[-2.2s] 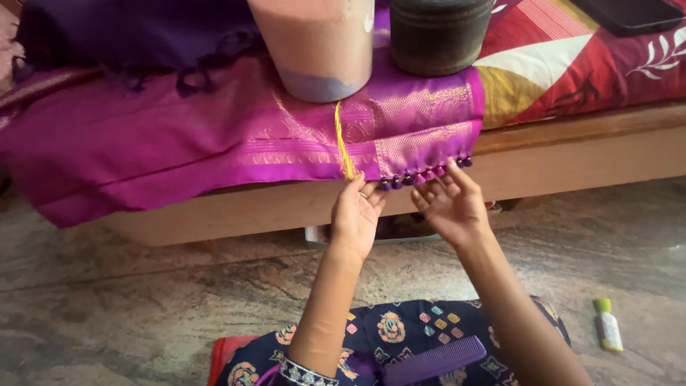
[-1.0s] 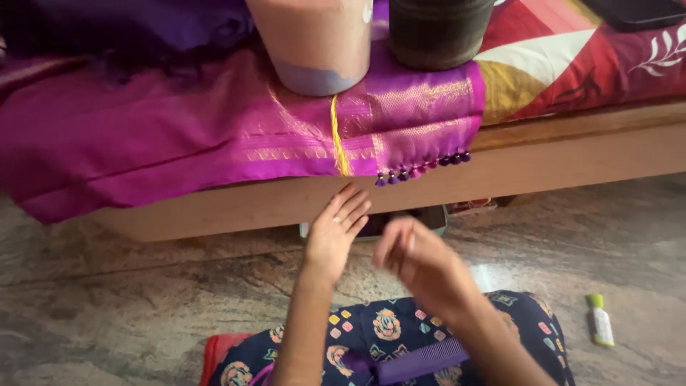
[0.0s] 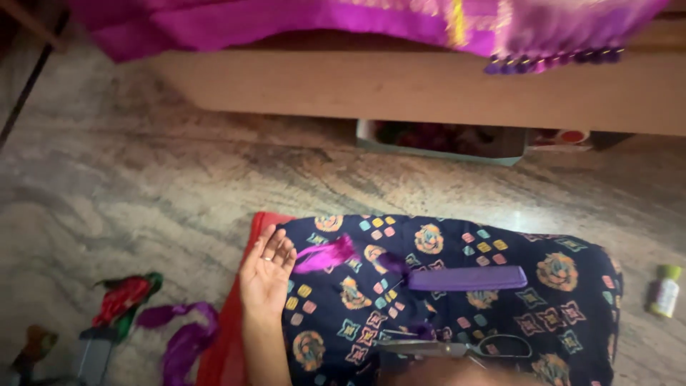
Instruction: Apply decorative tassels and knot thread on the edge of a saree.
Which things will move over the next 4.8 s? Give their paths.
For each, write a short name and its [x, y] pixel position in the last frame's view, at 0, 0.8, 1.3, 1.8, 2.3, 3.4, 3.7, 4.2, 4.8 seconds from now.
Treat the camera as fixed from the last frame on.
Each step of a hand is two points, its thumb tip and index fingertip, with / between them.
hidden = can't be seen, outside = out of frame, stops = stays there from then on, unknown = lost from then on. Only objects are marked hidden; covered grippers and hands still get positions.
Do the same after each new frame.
magenta thread bundle with needle: [326, 255] [327, 257] [376, 206] [428, 152] [441, 136] [430, 137] [452, 144] [453, 136] [440, 137]
left hand: [258, 243]/[271, 229] [283, 232]/[285, 221] [445, 84]/[437, 82] [446, 72]/[450, 73] [446, 69]/[450, 71] [446, 73]/[449, 81] [447, 73]/[452, 76] [452, 68]/[453, 69] [448, 70]/[457, 71]
right hand: outside [301, 303]/[293, 291] [436, 172]/[439, 168] [456, 101]/[453, 95] [454, 96]/[451, 93] [455, 95]/[450, 89] [457, 100]/[454, 97] [459, 96]/[456, 93] [460, 92]/[455, 88]

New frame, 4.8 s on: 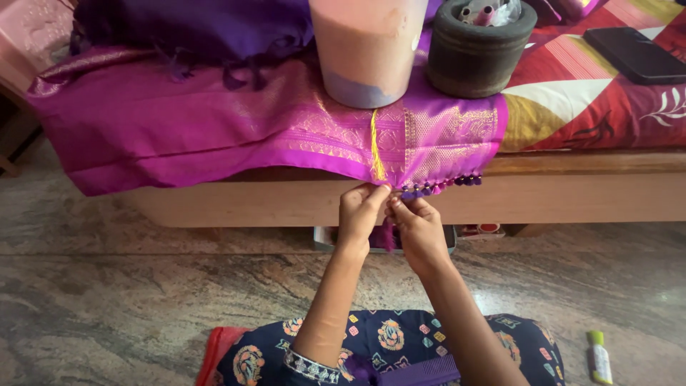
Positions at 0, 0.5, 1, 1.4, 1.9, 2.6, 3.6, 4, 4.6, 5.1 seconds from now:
magenta thread bundle with needle: [388, 235] [397, 242] [390, 237] [396, 231] [399, 232] [395, 229] [393, 233] [413, 233] [411, 220] [410, 225]
left hand: [385, 186]/[392, 186] [388, 185]/[391, 185] [389, 185]/[393, 187] [390, 185]/[393, 185] [390, 184]/[393, 188] [393, 187]/[395, 189] [390, 173]/[398, 194] [409, 193]/[415, 184] [401, 189]/[415, 173] [402, 192]/[413, 173]
right hand: [397, 201]/[393, 198] [398, 207]/[395, 205] [397, 204]/[394, 203] [398, 205]/[396, 203] [397, 203]/[395, 202] [404, 199]/[416, 184] [404, 193]/[393, 196] [421, 186]/[419, 184] [421, 162]/[416, 158] [420, 161]/[414, 156]

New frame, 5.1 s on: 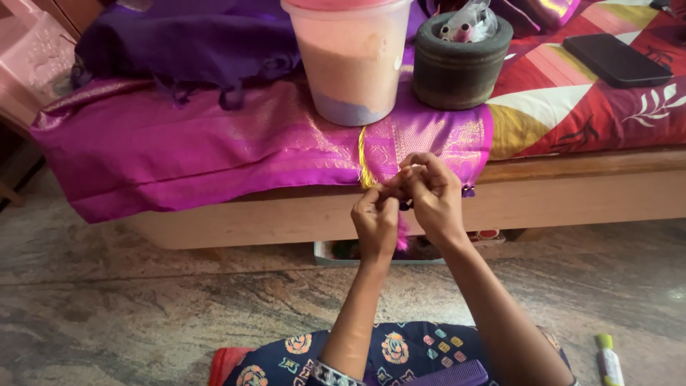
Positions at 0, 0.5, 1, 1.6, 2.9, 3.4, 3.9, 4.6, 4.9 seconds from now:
magenta thread bundle with needle: [402, 232] [396, 227] [398, 233] [395, 242] [399, 222] [410, 179] [418, 164] [395, 237] [393, 235]
left hand: [392, 200]/[403, 182] [391, 199]/[404, 176] [387, 194]/[398, 185] [399, 194]/[405, 194] [386, 203]/[402, 200] [392, 210]/[411, 204] [403, 210]/[413, 202] [392, 212]/[382, 216] [391, 214]/[382, 218]
right hand: [408, 170]/[402, 164] [411, 168]/[406, 163] [414, 160]/[407, 159] [400, 178]/[395, 177] [407, 156]/[397, 158] [434, 106]/[424, 110] [450, 90]/[441, 94] [397, 279]/[388, 286] [401, 262]/[392, 271]

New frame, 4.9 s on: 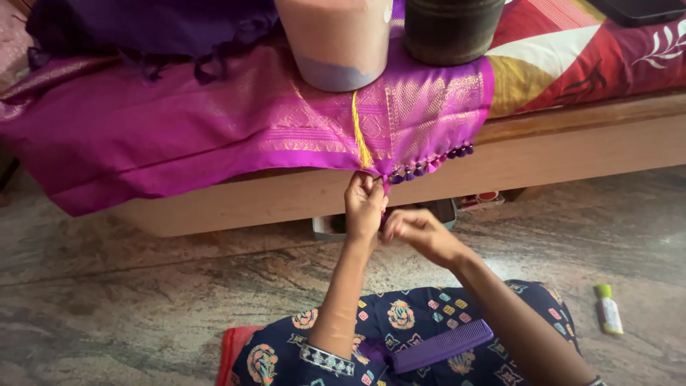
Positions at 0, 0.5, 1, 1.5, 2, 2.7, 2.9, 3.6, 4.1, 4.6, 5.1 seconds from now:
purple plastic comb: [442, 346] [442, 346] [442, 346] [442, 346] [442, 346] [442, 346] [442, 346] [442, 346] [442, 346] [432, 339] [443, 194]
magenta thread bundle with needle: [385, 202] [382, 209] [372, 206] [402, 201] [397, 190] [380, 197] [381, 186] [379, 181] [379, 197] stops
left hand: [383, 180]/[373, 186] [375, 188]/[366, 174] [376, 170]/[379, 179] [377, 175]/[387, 173] [381, 177]/[383, 175] [381, 177]/[385, 175] [382, 177]/[387, 176] [377, 172]/[385, 174] [376, 171]/[380, 169] stops
right hand: [395, 229]/[386, 238] [382, 178]/[382, 192] [377, 187]/[368, 190] [417, 194]/[397, 204] [409, 204]/[396, 206] [386, 218]/[381, 201] [394, 173]/[386, 174] [383, 183]/[375, 188] [391, 212]/[388, 201] [435, 354]/[415, 333] [431, 205]/[416, 184]

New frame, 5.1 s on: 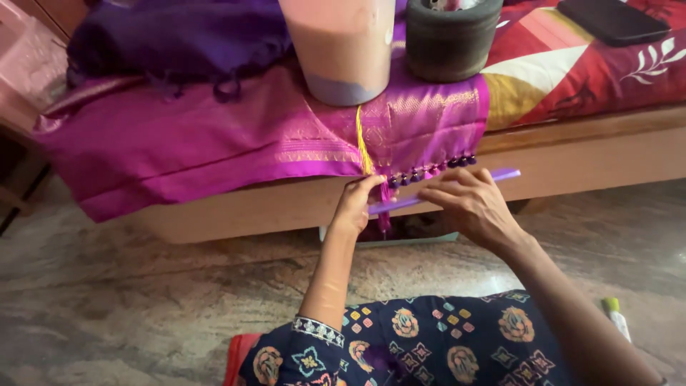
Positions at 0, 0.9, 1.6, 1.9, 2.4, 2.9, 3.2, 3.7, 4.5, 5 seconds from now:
purple plastic comb: [445, 192] [454, 218] [467, 218] [460, 221] [465, 218] [462, 302] [447, 362] [447, 362] [446, 358] [460, 239]
left hand: [381, 176]/[386, 177] [378, 174]/[383, 175] [388, 180]/[393, 186] [387, 180]/[393, 185] [388, 182]/[394, 186] [391, 188]/[400, 195] [387, 195]/[395, 197] [381, 197]/[380, 188] [376, 180]/[380, 185] [376, 175]/[383, 179]
right hand: [436, 212]/[422, 191] [452, 219]/[445, 205] [443, 205]/[430, 202] [445, 209]/[438, 215] [440, 203]/[427, 205] [450, 287]/[444, 289] [435, 294]/[432, 291] [385, 185]/[375, 193] [425, 378]/[414, 352] [446, 241]/[428, 232]

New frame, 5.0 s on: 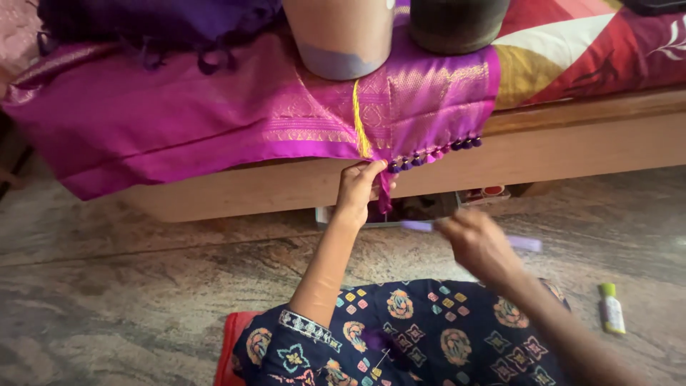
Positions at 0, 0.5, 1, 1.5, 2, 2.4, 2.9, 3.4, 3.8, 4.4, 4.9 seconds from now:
purple plastic comb: [472, 235] [466, 181] [453, 212] [475, 203] [471, 214] [468, 324] [441, 343] stops
magenta thread bundle with needle: [385, 192] [388, 194] [388, 193] [386, 186] [390, 193] [392, 202] [390, 210] [385, 198] stops
left hand: [382, 163]/[388, 167] [384, 162]/[389, 163] [384, 161]/[389, 166] [389, 164]/[388, 180] [388, 166]/[394, 177] [392, 179]/[398, 182] [391, 190]/[400, 192] [380, 170]/[387, 177] [384, 171]/[391, 179] [386, 169]/[391, 173] [386, 171]/[387, 171]
right hand: [454, 232]/[435, 223] [435, 199]/[415, 183] [443, 200]/[435, 189] [434, 178]/[428, 190] [435, 191]/[430, 203] [446, 303]/[438, 308] [396, 175]/[390, 181] [386, 181]/[379, 188] [386, 183]/[376, 184] [377, 141]/[374, 138] [371, 130]/[369, 143]

